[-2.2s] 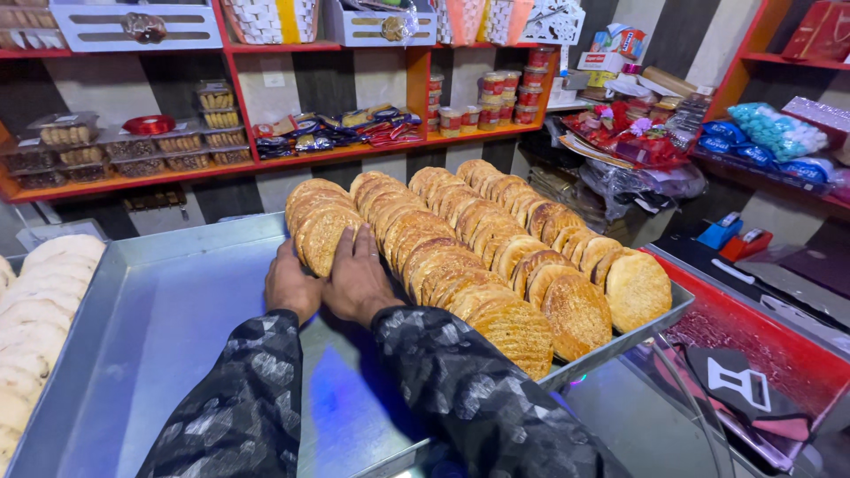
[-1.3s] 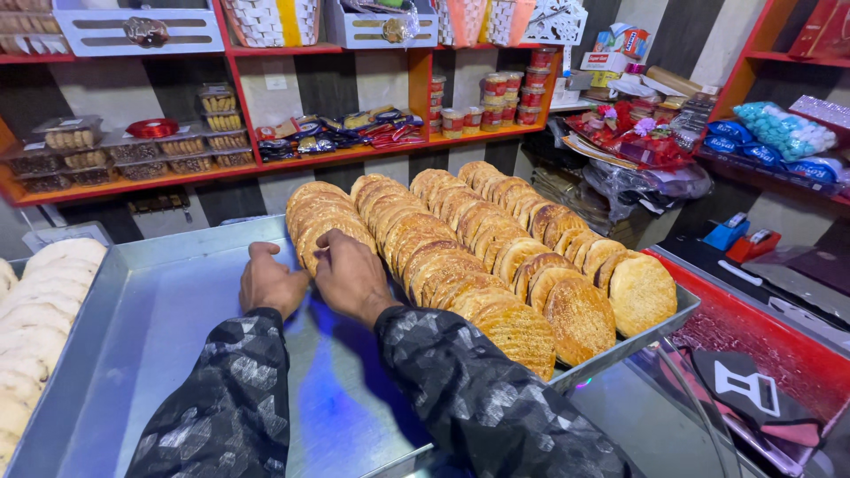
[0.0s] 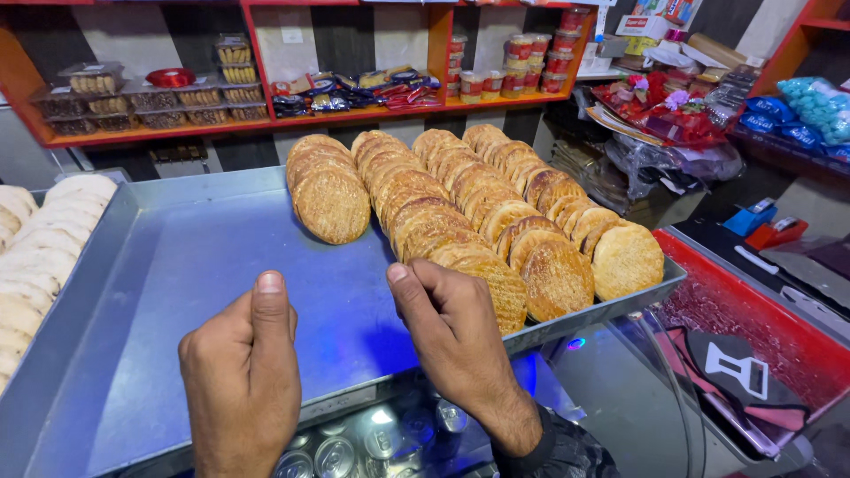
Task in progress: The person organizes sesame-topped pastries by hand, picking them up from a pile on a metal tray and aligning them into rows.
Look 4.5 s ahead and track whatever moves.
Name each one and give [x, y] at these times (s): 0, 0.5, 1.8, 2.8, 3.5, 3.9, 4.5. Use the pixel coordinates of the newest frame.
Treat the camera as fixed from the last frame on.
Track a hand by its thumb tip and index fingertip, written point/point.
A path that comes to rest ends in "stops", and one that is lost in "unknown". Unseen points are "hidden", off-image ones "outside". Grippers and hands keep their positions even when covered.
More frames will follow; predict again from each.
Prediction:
left hand: [269, 280]/[276, 363] [288, 358]/[315, 419] unknown
right hand: [396, 267]/[421, 321] [438, 360]/[475, 430] unknown

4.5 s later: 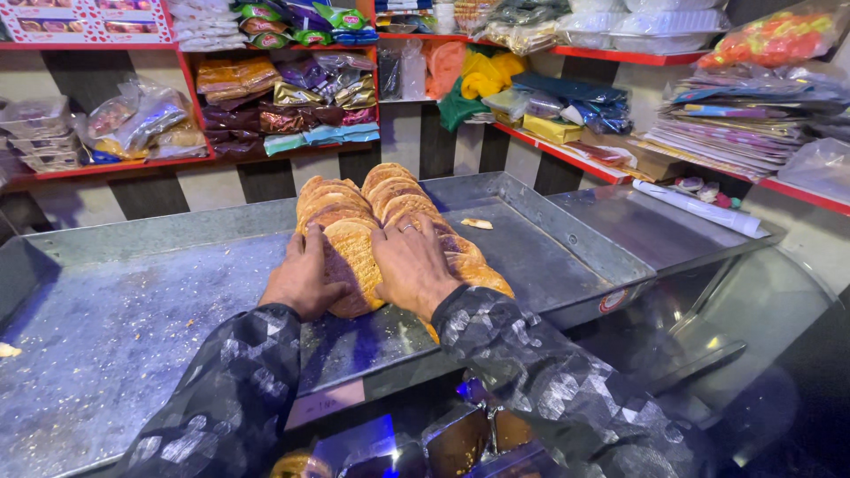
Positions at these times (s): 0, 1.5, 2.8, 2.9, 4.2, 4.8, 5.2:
round golden sesame pastry: [353, 267] [339, 234] [348, 232] [346, 230] [365, 277] [291, 404] outside
left hand: [351, 290]/[314, 226] [326, 231]/[316, 220] [332, 241]/[308, 197] [331, 239]/[306, 196] [342, 298]/[296, 232] [252, 437]/[188, 357] outside
right hand: [374, 293]/[378, 238] [360, 234]/[373, 197] [350, 245]/[376, 181] [349, 241]/[374, 179] [380, 287]/[404, 215] [322, 420]/[338, 313] outside/[109, 411]

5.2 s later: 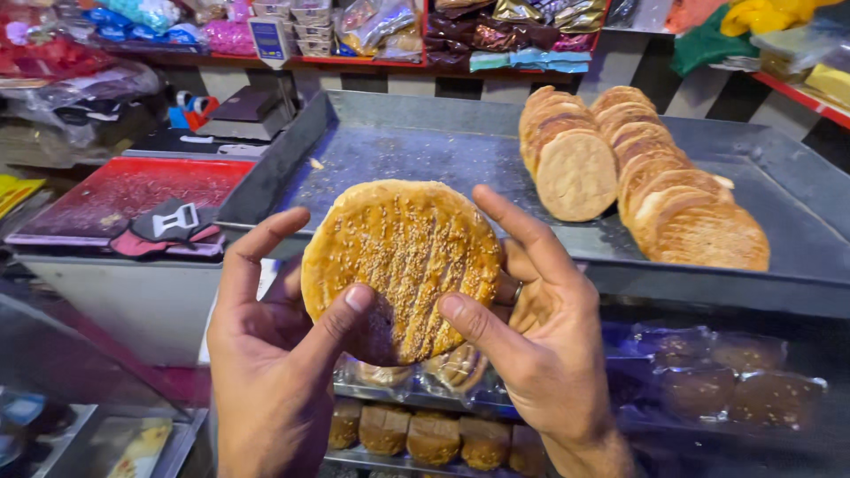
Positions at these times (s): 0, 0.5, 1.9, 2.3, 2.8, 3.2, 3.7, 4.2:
round golden sesame pastry: [401, 271] outside outside outside outside outside outside outside
left hand: [366, 290]/[304, 215] outside unknown
right hand: [439, 303]/[479, 193] outside outside outside outside outside outside outside

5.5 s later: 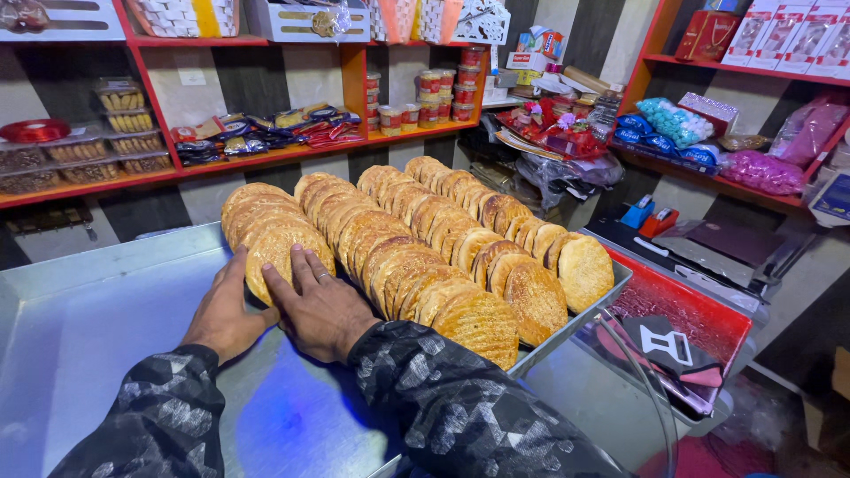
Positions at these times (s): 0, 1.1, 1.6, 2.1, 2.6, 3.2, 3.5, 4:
round golden sesame pastry: [287, 262] [294, 264] [291, 262] [287, 261] [282, 260] [306, 266] stops
left hand: [278, 312]/[243, 248] [288, 314]/[260, 245] [288, 316]/[258, 243] [283, 312]/[247, 246] [275, 310]/[235, 254] [372, 297]/[348, 333] [486, 382]/[470, 437] outside
right hand: [281, 320]/[270, 267] [302, 314]/[283, 267] [286, 315]/[288, 287] [300, 305]/[292, 285] [285, 296]/[292, 287] [404, 279]/[396, 282] [576, 353]/[560, 367] outside

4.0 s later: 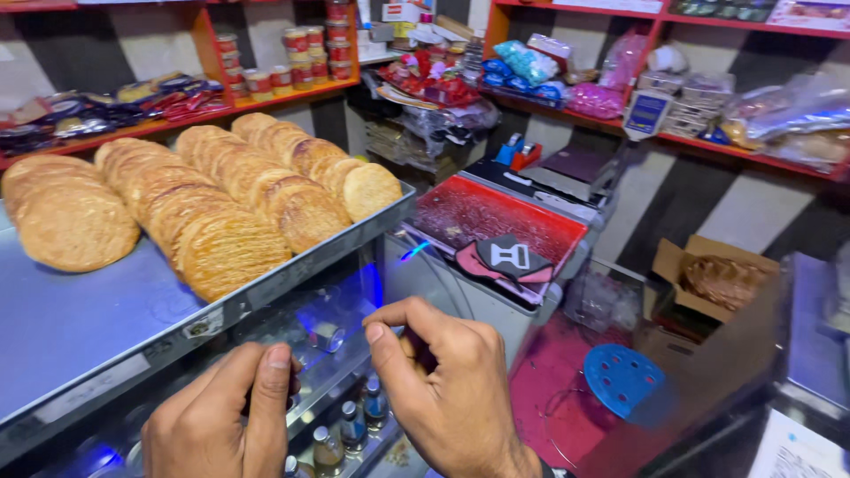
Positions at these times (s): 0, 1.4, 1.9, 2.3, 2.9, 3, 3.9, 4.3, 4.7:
left hand: [275, 351]/[289, 377] outside outside outside outside outside outside outside outside

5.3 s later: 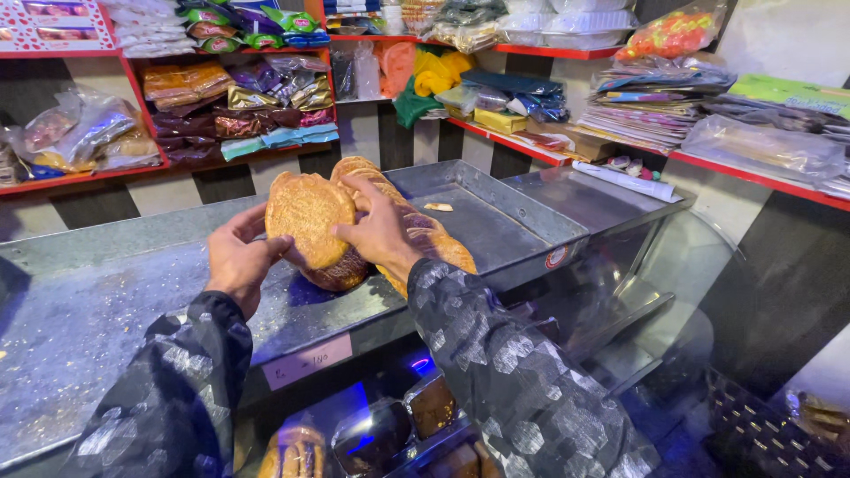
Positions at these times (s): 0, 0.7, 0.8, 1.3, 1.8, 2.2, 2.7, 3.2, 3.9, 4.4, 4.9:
round sesame pastry with pale underside: [309, 222] [317, 233] [316, 232] [311, 222] [306, 224] [295, 224] [271, 274] [164, 474] hidden hidden hidden
left hand: [295, 239]/[273, 201] [312, 252]/[278, 203] [308, 249]/[275, 207] [295, 230]/[264, 210] [293, 249]/[261, 209] [279, 248]/[245, 202] [241, 309]/[189, 249] outside/[22, 445] unknown
right hand: [331, 232]/[340, 178] [333, 225]/[336, 186] [335, 228]/[342, 190] [322, 223]/[337, 181] [322, 229]/[333, 186] [322, 226]/[331, 178] [312, 288]/[324, 217] outside/[217, 369] unknown

